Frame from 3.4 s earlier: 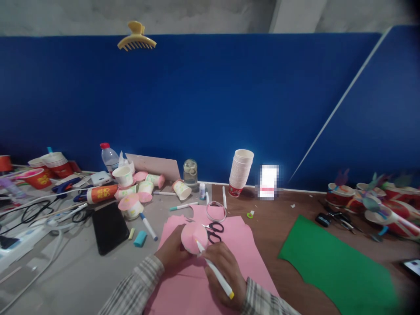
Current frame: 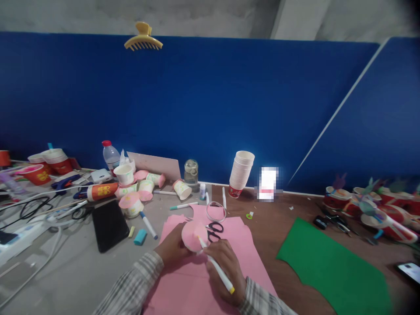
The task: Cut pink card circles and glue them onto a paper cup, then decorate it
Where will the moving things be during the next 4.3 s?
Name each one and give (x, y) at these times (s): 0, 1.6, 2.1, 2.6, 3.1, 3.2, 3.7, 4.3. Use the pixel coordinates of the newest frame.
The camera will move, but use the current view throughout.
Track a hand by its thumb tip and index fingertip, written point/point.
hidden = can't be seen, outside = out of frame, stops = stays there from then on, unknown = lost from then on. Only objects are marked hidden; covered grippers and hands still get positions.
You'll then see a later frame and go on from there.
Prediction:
white marker with yellow ends: (217, 266) (214, 272) (217, 275) (221, 276) (216, 276) (217, 277) (213, 277) (222, 278)
right hand: (209, 263)/(203, 252) (205, 269)/(198, 258) (209, 271)/(202, 260) (210, 269)/(204, 263) (206, 272)/(200, 263) (208, 270)/(202, 263) (204, 273)/(198, 264) (211, 269)/(207, 264)

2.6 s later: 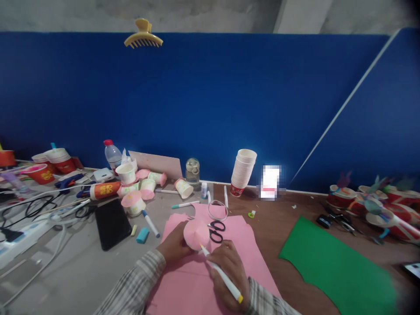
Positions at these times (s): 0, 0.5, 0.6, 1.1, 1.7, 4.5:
paper cup topped with a pink card circle: (196, 234) (196, 234) (196, 234) (196, 233) (196, 234) (203, 242)
white marker with yellow ends: (223, 275) (218, 274) (220, 275) (215, 275) (224, 276) (231, 244)
left hand: (199, 250)/(200, 228) (199, 250)/(198, 227) (198, 249)/(198, 226) (198, 249)/(197, 226) (200, 249)/(199, 223) (174, 222)/(176, 213)
right hand: (213, 268)/(206, 262) (208, 270)/(202, 261) (210, 269)/(205, 262) (206, 271)/(200, 262) (213, 267)/(209, 262) (222, 239)/(223, 225)

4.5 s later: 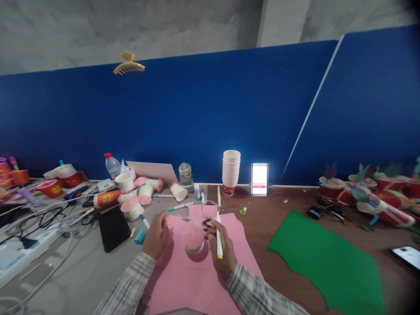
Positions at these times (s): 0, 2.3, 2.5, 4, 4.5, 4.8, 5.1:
white marker with yellow ends: (219, 239) (199, 202) (199, 203) (208, 199) (188, 204) (189, 204) (191, 202)
left hand: (168, 223)/(170, 214) (177, 200)/(178, 200) (180, 200)/(179, 201) (176, 207)/(174, 201) (173, 214)/(175, 210) (173, 214)/(173, 212) (168, 209)/(169, 208)
right hand: (210, 235)/(211, 222) (196, 200)/(194, 199) unknown

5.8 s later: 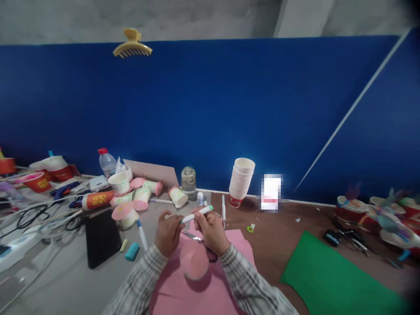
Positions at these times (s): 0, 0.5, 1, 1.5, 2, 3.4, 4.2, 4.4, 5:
paper cup topped with a pink card circle: (195, 262) (195, 262) (195, 262) (195, 262) (195, 260) (194, 247) stops
white marker with green ends: (196, 214) (202, 215) (315, 195) (230, 199) (221, 239) (216, 282) (213, 282) stops
left hand: (182, 224)/(186, 220) (186, 223)/(190, 230) (161, 210)/(171, 219) (176, 238)/(179, 234) (193, 293)/(194, 243) (201, 261)/(196, 240) (200, 259)/(195, 241) stops
right hand: (196, 211)/(192, 216) (200, 212)/(199, 218) (284, 187)/(266, 196) (230, 201)/(225, 194) (217, 244)/(215, 228) (207, 272)/(202, 269) (204, 273)/(199, 271) stops

